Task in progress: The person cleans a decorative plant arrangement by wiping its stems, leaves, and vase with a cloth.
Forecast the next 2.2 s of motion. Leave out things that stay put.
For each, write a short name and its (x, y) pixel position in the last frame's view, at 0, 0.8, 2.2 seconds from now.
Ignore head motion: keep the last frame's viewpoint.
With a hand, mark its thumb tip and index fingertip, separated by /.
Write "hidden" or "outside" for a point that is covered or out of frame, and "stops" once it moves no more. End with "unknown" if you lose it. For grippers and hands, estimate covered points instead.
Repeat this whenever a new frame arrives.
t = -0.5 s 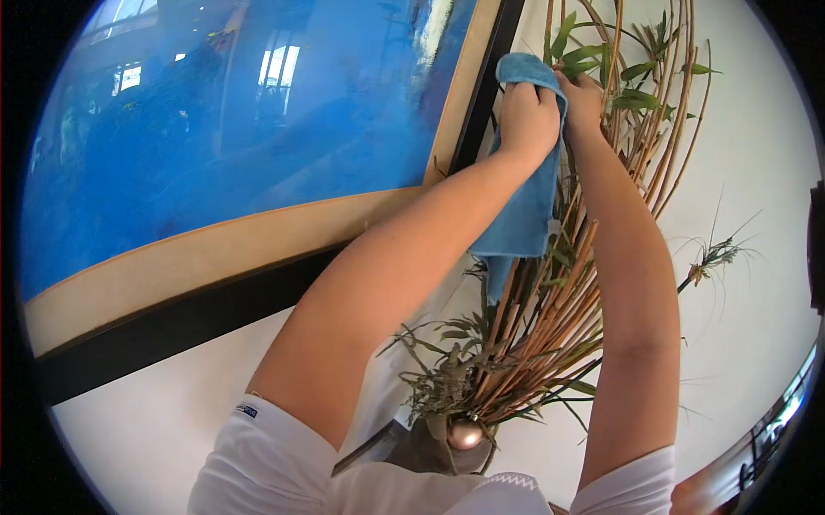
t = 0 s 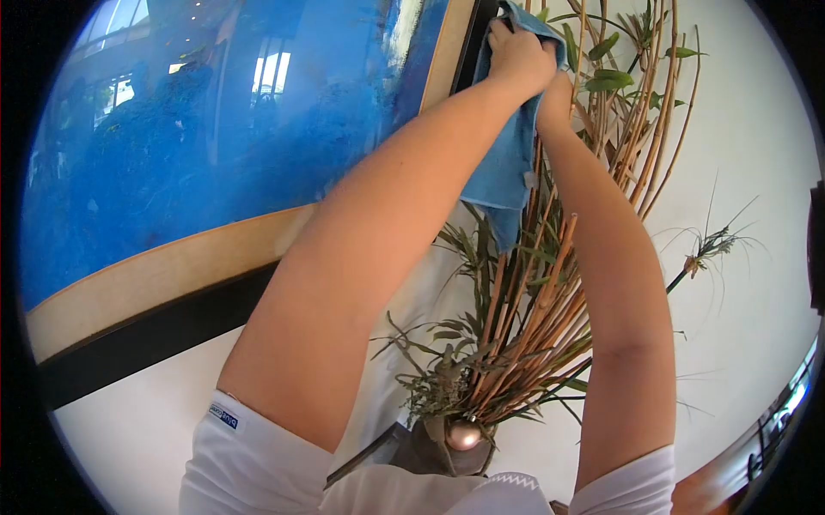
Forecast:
blue cleaning cloth: (507, 157) (502, 196) (509, 248)
left hand: (548, 49)/(519, 18) (507, 83)/(514, 96) (522, 179)/(528, 185)

